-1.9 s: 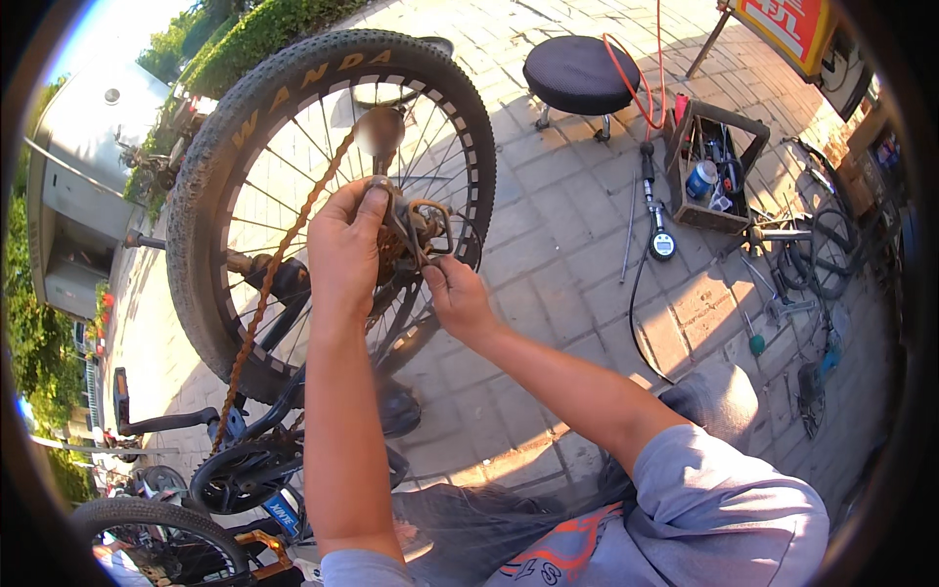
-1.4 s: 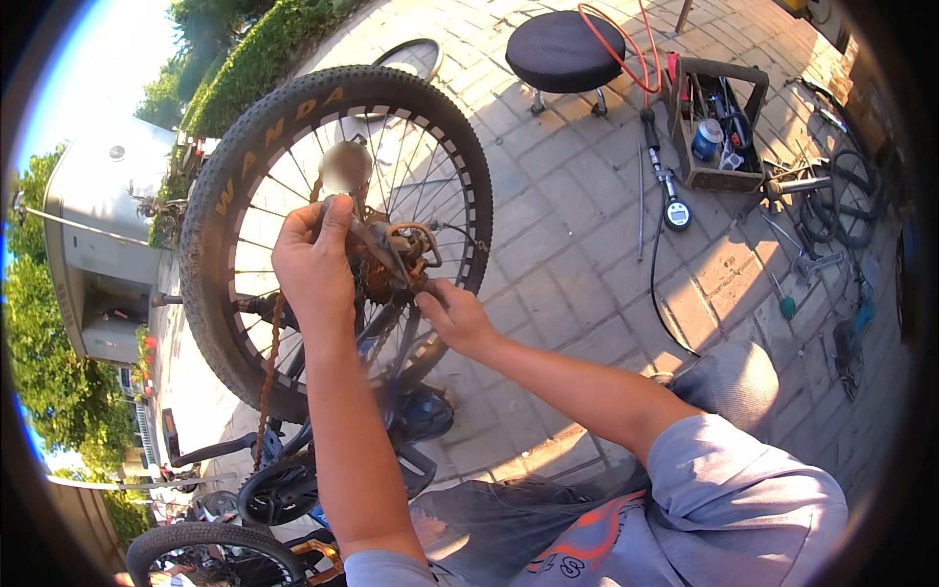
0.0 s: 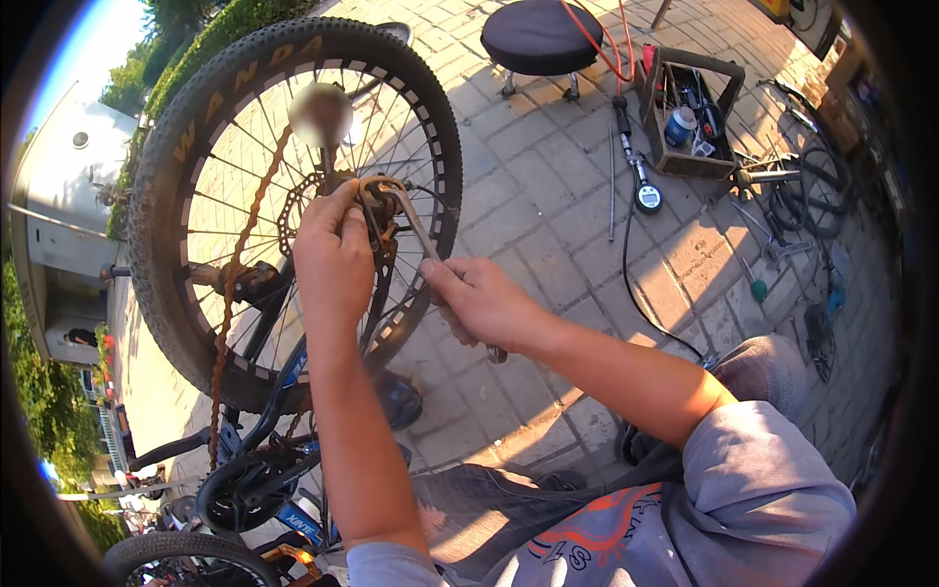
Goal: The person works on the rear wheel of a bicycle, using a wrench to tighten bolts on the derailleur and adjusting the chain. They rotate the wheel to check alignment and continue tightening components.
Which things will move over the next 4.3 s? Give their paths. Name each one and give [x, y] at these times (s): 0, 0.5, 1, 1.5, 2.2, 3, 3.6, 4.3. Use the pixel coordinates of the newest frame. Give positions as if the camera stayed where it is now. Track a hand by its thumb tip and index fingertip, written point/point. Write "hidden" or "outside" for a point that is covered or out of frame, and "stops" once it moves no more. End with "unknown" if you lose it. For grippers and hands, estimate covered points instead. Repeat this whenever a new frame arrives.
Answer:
steel ring wrench: [437, 264] [398, 234] [394, 234] [397, 230] [392, 223] [394, 210] [387, 168] [400, 155]
left hand: [352, 208]/[358, 188] [353, 168]/[350, 164] [386, 146]/[361, 162] [388, 131]/[372, 165] [392, 151]/[372, 137] [442, 295]/[425, 274] [418, 271]/[357, 276] [414, 263]/[367, 276]
right hand: [425, 264]/[442, 305] [399, 247]/[398, 276] [399, 270]/[409, 281] [386, 268]/[400, 264] [393, 272]/[402, 275] [407, 183]/[417, 197] [347, 74]/[354, 85] [379, 49]/[386, 67]

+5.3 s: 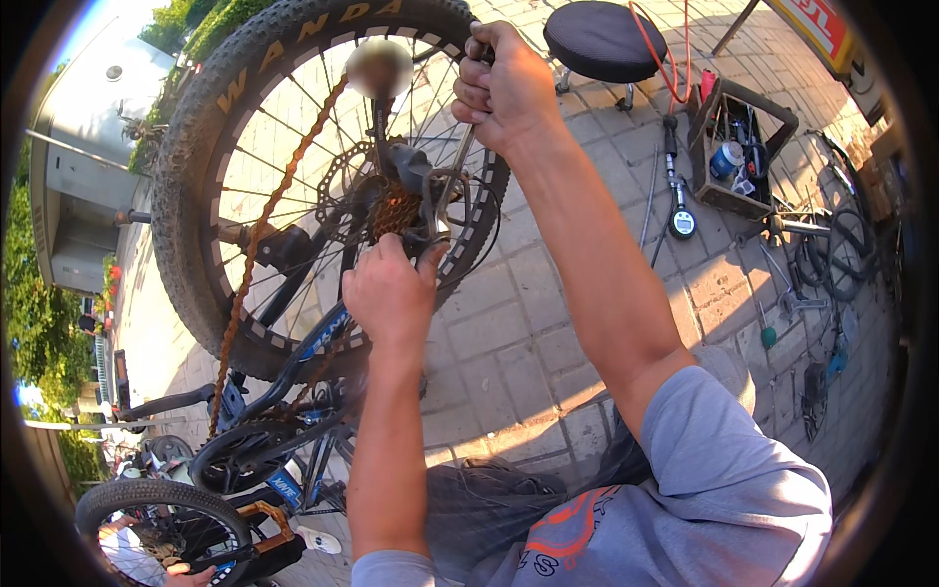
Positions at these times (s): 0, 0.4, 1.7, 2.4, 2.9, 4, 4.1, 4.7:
steel ring wrench: [467, 144] [473, 142] [490, 157] [501, 147] [515, 157] [539, 191] [547, 195] [539, 177]
left hand: [438, 251]/[396, 256] [447, 247]/[398, 253] [433, 254]/[405, 258] [443, 257]/[409, 257] [408, 270]/[376, 304] [367, 267]/[375, 308] [370, 262]/[377, 304] [376, 258]/[378, 293]
right hand: [477, 27]/[480, 53] [489, 26]/[490, 56] [536, 44]/[527, 76] [527, 41]/[515, 67] [552, 40]/[554, 72] [624, 67]/[614, 115] [637, 78]/[624, 127] [605, 63]/[602, 103]

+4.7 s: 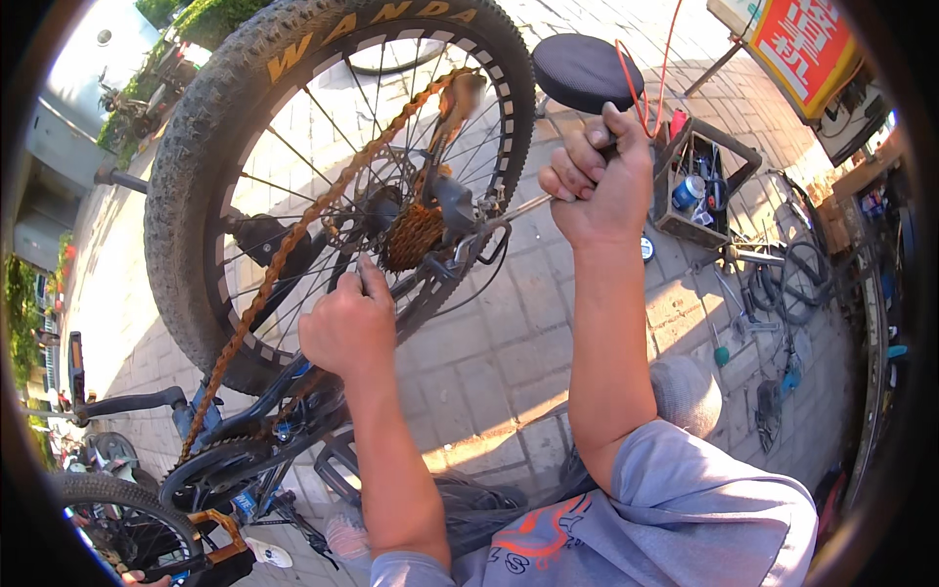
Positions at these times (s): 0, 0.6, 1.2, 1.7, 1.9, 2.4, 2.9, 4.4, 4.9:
steel ring wrench: [540, 201] [526, 207] [579, 239] [526, 314] [540, 350] [485, 346] [463, 294] [464, 282] [416, 320]
left hand: [362, 264]/[362, 300] [356, 262]/[357, 298] [414, 261]/[391, 261] [406, 233]/[389, 212] [401, 190]/[371, 171] [381, 185]/[356, 171] [335, 338]/[312, 309] [306, 336]/[291, 324] [304, 338]/[289, 326]
right hand: [613, 106]/[607, 142] [611, 116]/[597, 153] [604, 146]/[600, 161] [519, 317]/[520, 318] [546, 352]/[548, 360] [473, 345]/[472, 344] [446, 286]/[444, 299] [444, 269]/[447, 281] [438, 283]/[405, 315]

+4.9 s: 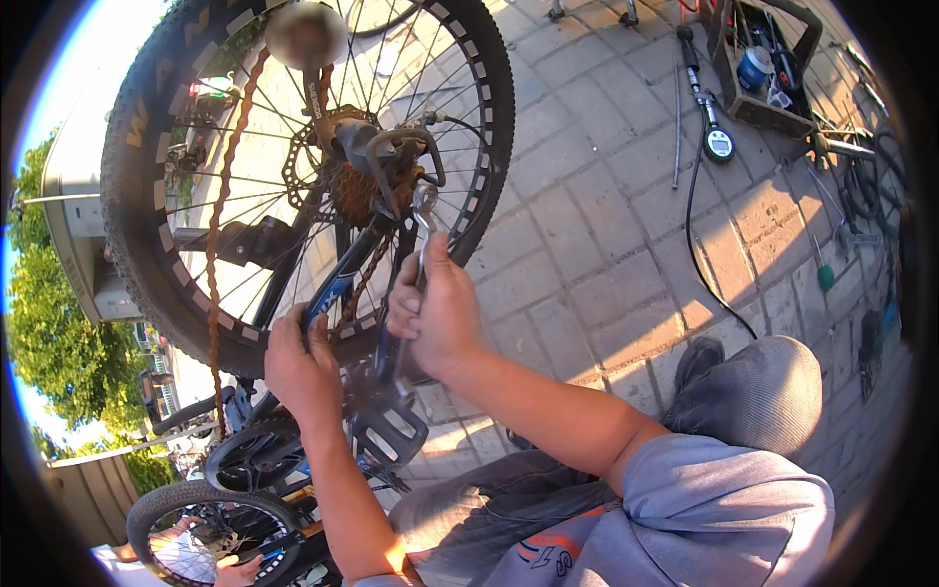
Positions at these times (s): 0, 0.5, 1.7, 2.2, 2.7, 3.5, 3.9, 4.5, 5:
steel ring wrench: [421, 279] [483, 213] [467, 306] [456, 320] [473, 315] [444, 328] [449, 326] [458, 321] [456, 329]
tire inflator with digital gauge and hose: [710, 120] [710, 120] [710, 120] [710, 120] [742, 260] [787, 300] [826, 148] [805, 106] [820, 113]
right hand: [438, 230]/[408, 275] [444, 210]/[465, 215] [526, 228]/[535, 226] [678, 192]/[700, 206] [813, 309]/[817, 300] [780, 284]/[769, 293] [819, 155]/[825, 166] [800, 109]/[809, 120] [811, 96]/[823, 106]

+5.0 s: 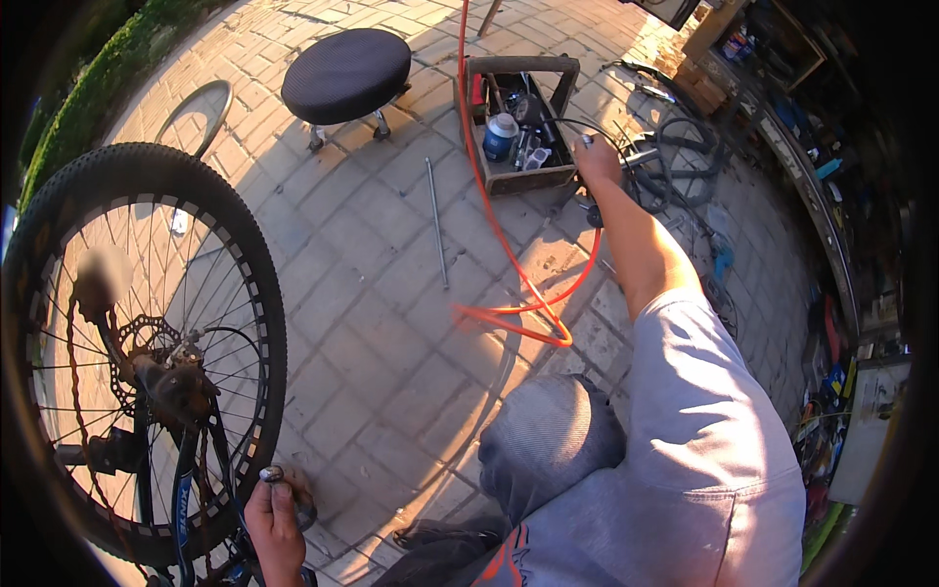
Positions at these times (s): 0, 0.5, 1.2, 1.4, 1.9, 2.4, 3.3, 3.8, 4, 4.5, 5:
steel ring wrench: [283, 490] [325, 461] [279, 381] [273, 385] [264, 401] [247, 445] [266, 403] [233, 462] [262, 446] [274, 376] [242, 451]
tire inflator with digital gauge and hose: [590, 150] [537, 141] stops
left hand: [278, 480]/[298, 490] [279, 440]/[299, 436] [189, 481]/[174, 476] [192, 480]/[176, 480] [191, 481]/[176, 483] [191, 480]/[175, 481] [190, 481]/[173, 484] [193, 486]/[185, 505] [187, 485]/[180, 503] stops
right hand: [576, 140]/[592, 142] [334, 452]/[324, 419] [250, 385]/[274, 387] [240, 387]/[264, 389] [235, 402]/[262, 409] [245, 422]/[243, 463] [262, 406]/[289, 423] [244, 468]/[247, 518] [270, 456]/[281, 501] [278, 381]/[304, 382] [253, 455]/[259, 501]

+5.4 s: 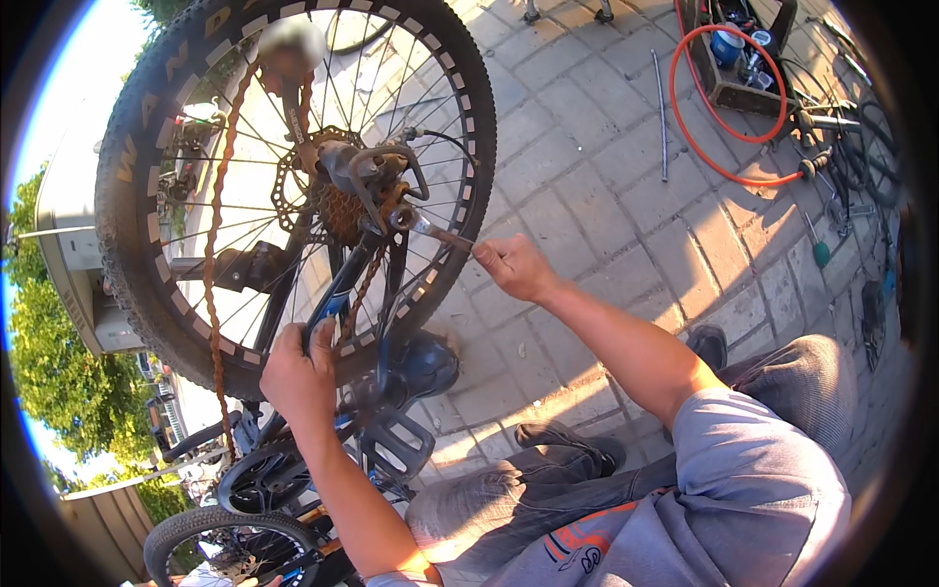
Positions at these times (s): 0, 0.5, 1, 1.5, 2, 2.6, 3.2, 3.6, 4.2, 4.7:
steel ring wrench: [464, 244] [457, 239] [455, 247] [406, 295] [459, 243] [447, 266] [420, 312] [523, 214] [430, 234] [474, 180]
right hand: [470, 251]/[490, 267] [465, 243]/[487, 261] [462, 251]/[488, 270] [411, 314]/[407, 372] [469, 251]/[495, 270] [460, 281]/[477, 314] [423, 336]/[417, 386] [506, 240]/[487, 257] [462, 235]/[452, 238] [487, 211]/[462, 234]

